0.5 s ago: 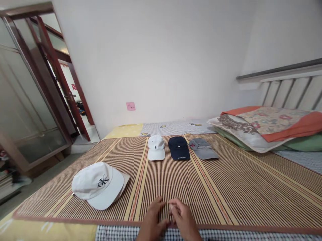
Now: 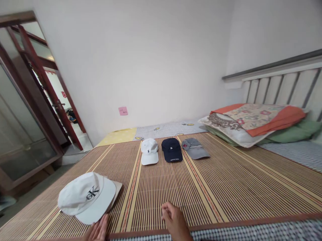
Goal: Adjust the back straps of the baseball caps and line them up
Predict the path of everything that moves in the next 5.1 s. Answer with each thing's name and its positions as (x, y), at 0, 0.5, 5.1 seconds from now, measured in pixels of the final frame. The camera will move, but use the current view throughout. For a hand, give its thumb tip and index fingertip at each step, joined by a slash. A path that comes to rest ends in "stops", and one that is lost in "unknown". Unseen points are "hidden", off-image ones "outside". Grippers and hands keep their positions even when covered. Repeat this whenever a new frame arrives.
white cap with black CK logo: (87, 197) (84, 187) (160, 155)
left hand: (95, 221)/(95, 212) (97, 199)/(91, 193) (160, 172)/(155, 162)

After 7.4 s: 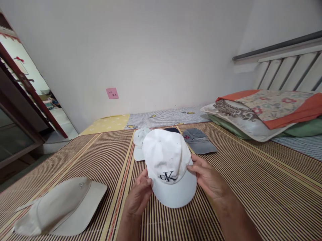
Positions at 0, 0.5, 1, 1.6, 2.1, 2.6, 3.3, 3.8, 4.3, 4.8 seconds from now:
white cap with black CK logo: (169, 167) (157, 182) (164, 194) (164, 196) (164, 196) (164, 196) (166, 193) (166, 189) stops
right hand: (186, 165)/(180, 154) (176, 169)/(170, 166) (179, 179)/(173, 181) (180, 170)/(175, 170) (170, 204)/(165, 195) (174, 200)/(169, 196) (169, 193)/(161, 179) (170, 191)/(163, 179) (171, 190)/(168, 194) (172, 192)/(169, 197)

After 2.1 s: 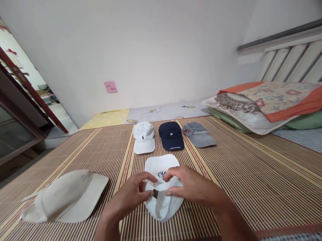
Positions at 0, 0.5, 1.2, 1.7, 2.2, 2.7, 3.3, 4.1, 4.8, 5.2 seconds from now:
white cap with black CK logo: (163, 187) (163, 187) (166, 184) (166, 180) stops
left hand: (152, 193)/(157, 185) (156, 186)/(152, 190) (158, 185)/(156, 186) (154, 182)/(152, 183) (153, 184)/(152, 184) (153, 182)/(153, 184) (153, 182)/(155, 185) (155, 184)/(156, 185) (157, 181)/(158, 183) (158, 181)/(158, 185)
right hand: (169, 194)/(164, 185) (173, 190)/(168, 187) (168, 183)/(161, 170) (169, 181)/(162, 171) (170, 181)/(167, 185) (171, 183)/(168, 187) (171, 186)/(169, 191) (170, 183)/(165, 188) (167, 184)/(166, 190) (165, 184)/(161, 182)

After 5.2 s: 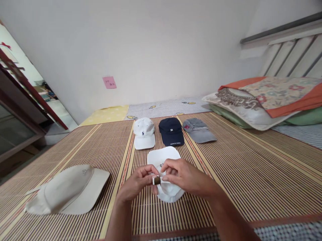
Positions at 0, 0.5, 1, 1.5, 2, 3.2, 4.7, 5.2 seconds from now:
left hand: (159, 174)/(158, 179) (159, 175)/(159, 179) (162, 174)/(161, 179) (160, 172)/(160, 177) (151, 162)/(161, 178) (160, 181)/(159, 179) (158, 179)/(155, 178) (158, 178)/(155, 179)
right hand: (165, 177)/(162, 175) (171, 180)/(169, 184) (167, 180)/(165, 180) (178, 180)/(179, 181) (176, 180)/(177, 182) (175, 173)/(175, 176) (174, 188)/(173, 183) (173, 183)/(175, 186)

